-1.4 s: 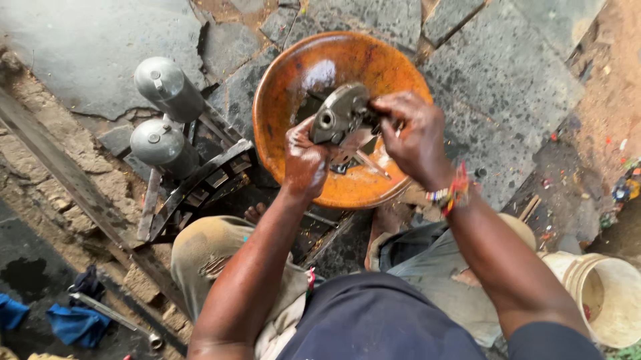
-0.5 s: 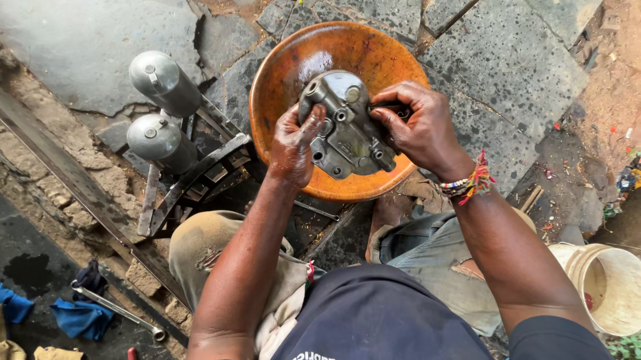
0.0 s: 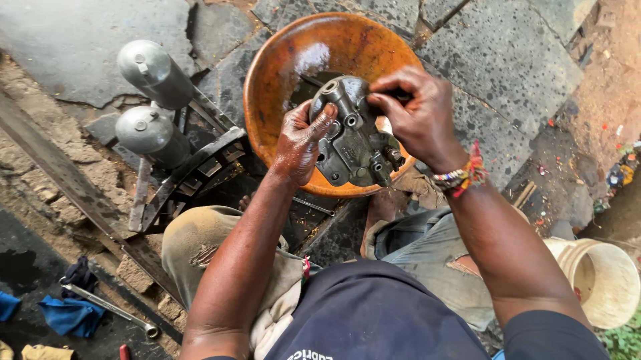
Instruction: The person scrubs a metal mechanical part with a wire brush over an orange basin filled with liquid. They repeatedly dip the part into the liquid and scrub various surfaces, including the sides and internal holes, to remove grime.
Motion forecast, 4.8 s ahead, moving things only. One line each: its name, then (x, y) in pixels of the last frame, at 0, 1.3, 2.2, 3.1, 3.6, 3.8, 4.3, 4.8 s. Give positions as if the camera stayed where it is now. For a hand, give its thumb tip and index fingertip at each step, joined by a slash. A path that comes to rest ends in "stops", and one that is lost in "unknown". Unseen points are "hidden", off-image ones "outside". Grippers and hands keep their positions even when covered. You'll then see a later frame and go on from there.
small dark wire brush: (393, 96) (390, 99) (387, 74) (387, 84) (376, 72) (378, 86) (372, 78) (380, 85)
left hand: (333, 109)/(338, 105) (336, 113)/(342, 113) (350, 124)/(345, 115) (343, 128)/(340, 118) (345, 124)/(344, 116) (341, 125)/(338, 115) (342, 123)/(337, 115) (344, 128)/(340, 119)
right hand: (368, 94)/(371, 91) (381, 105)/(382, 97) (370, 80)/(380, 73) (369, 89)/(381, 80) (361, 73)/(372, 76) (365, 92)/(377, 84) (357, 83)/(368, 78) (369, 91)/(375, 81)

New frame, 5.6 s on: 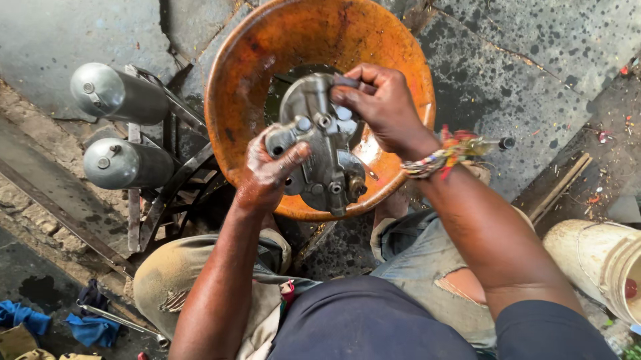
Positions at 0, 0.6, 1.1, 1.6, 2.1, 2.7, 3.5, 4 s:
grey cast metal filter head: (317, 143) (313, 140) (305, 133) (302, 125) (304, 123) (298, 115) (274, 102) (269, 112)
small dark wire brush: (350, 83) (355, 102) (344, 111) (346, 87) (342, 116) (345, 127) hidden hidden
left hand: (306, 148)/(301, 138) (297, 142)/(293, 129) (284, 139)/(285, 120) (287, 137)/(283, 119) (291, 134)/(287, 117) (275, 119)/(277, 115) (262, 120)/(256, 96) (257, 115)/(255, 103)
right hand: (336, 93)/(338, 85) (347, 106)/(339, 91) (329, 116)/(321, 88) (326, 99)/(345, 81) (327, 129)/(337, 122) (335, 123)/(341, 117) (296, 141)/(281, 123) (305, 115)/(297, 105)

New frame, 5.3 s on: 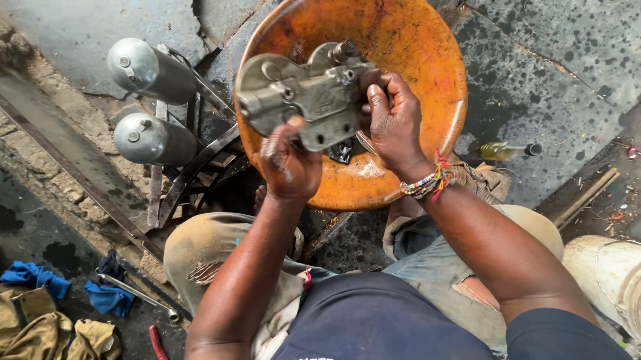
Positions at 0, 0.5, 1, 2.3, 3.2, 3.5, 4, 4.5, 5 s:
grey cast metal filter head: (309, 97) (325, 105) (321, 99) (321, 94) (315, 100) (327, 108) (323, 104) (320, 109) (317, 105)
left hand: (288, 124)/(296, 122) (249, 120)/(307, 92) (278, 132)/(315, 108) (283, 127)/(314, 99) (268, 139)/(300, 99) (270, 138)/(306, 110) (263, 142)/(297, 105) (269, 144)/(299, 104) (261, 139)/(296, 104)
right hand: (368, 87)/(366, 91) (377, 82)/(380, 73) (343, 134)/(328, 133) (349, 102)/(342, 93) (369, 87)/(365, 78) (387, 71)/(388, 62) (386, 91)/(382, 84) (383, 80)/(378, 73) (383, 97)/(376, 97)

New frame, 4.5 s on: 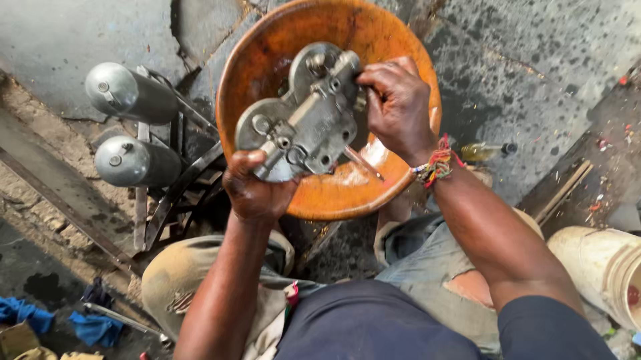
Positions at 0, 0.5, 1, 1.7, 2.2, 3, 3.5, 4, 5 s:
grey cast metal filter head: (303, 116) (300, 113) (314, 119) (312, 118) (308, 110) (303, 116) (301, 111) (295, 105) (295, 112)
left hand: (254, 154)/(283, 113) (246, 149)/(279, 112) (268, 158)/(297, 110) (281, 153)/(306, 119) (268, 149)/(300, 115) (267, 142)/(296, 117) (261, 147)/(292, 116) (253, 142)/(279, 109) (247, 149)/(278, 106)
right hand: (365, 84)/(359, 78) (366, 101)/(358, 101) (366, 100)/(353, 91) (341, 130)/(329, 121) (340, 114)/(336, 111) (345, 107)/(344, 100) (334, 118)/(331, 116) (341, 119)/(340, 117) (360, 91)/(357, 90)

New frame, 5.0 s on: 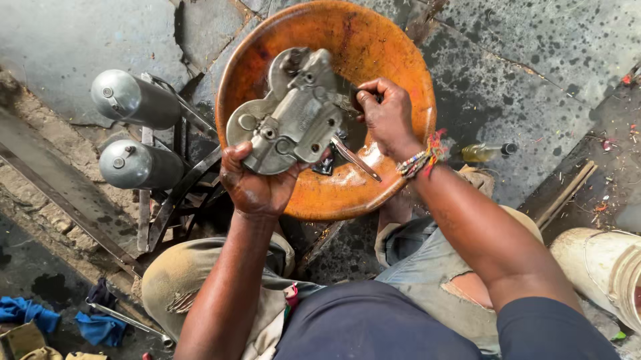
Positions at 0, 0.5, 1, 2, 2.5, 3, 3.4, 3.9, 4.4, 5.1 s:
grey cast metal filter head: (290, 113) (327, 140) (314, 146) (315, 142) (312, 139) (322, 139) (314, 140) (315, 139) (314, 141) (320, 148)
small dark wire brush: (363, 96) (354, 102) (341, 110) (336, 109) (349, 95) (363, 81) (328, 124) (342, 108) (324, 118) (333, 121)
left hand: (243, 150)/(274, 107) (311, 164)/(314, 120) (319, 156)/(314, 135) (331, 164)/(328, 149) (324, 161)/(318, 138) (329, 167)/(323, 138) (328, 167)/(320, 135) (324, 159)/(316, 133) (324, 158)/(317, 133) (330, 158)/(324, 143)
right hand: (357, 92)/(354, 91) (351, 80)/(346, 81) (337, 116)/(329, 105) (333, 112)/(326, 103) (332, 111)/(324, 107) (356, 90)/(353, 81) (343, 118)/(331, 113) (346, 104)/(331, 101) (338, 112)/(325, 110) (329, 125)/(321, 116)

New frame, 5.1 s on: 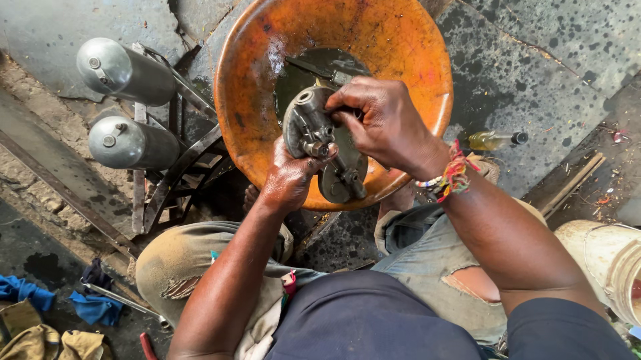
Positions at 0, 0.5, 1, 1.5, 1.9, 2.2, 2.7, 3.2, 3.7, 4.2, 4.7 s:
grey cast metal filter head: (324, 140) (312, 133) (315, 132) (313, 139) (301, 113) (299, 112) (293, 116) (286, 123) (270, 109) (258, 106) (284, 116)
small dark wire brush: (340, 112) (331, 99) (338, 98) (346, 97) hidden hidden hidden (296, 85) (315, 145) (299, 105) (331, 61)
left hand: (334, 151)/(328, 134) (320, 148)/(315, 130) (325, 145)/(319, 127) (306, 135)/(304, 120) (282, 117)/(280, 106) (281, 113)/(279, 103) (281, 110)/(279, 101) (273, 114)/(272, 100) (228, 106)/(227, 73) (221, 103)/(210, 69) (273, 112)/(272, 90)
right hand: (335, 116)/(328, 106) (345, 122)/(335, 111) (343, 121)/(329, 113) (343, 100)/(335, 88) (331, 145)/(309, 143) (319, 171)/(298, 167) (329, 127)/(315, 119) (315, 109)/(299, 101) (329, 155)/(309, 154) (305, 131)/(302, 116) (335, 75)/(343, 59)

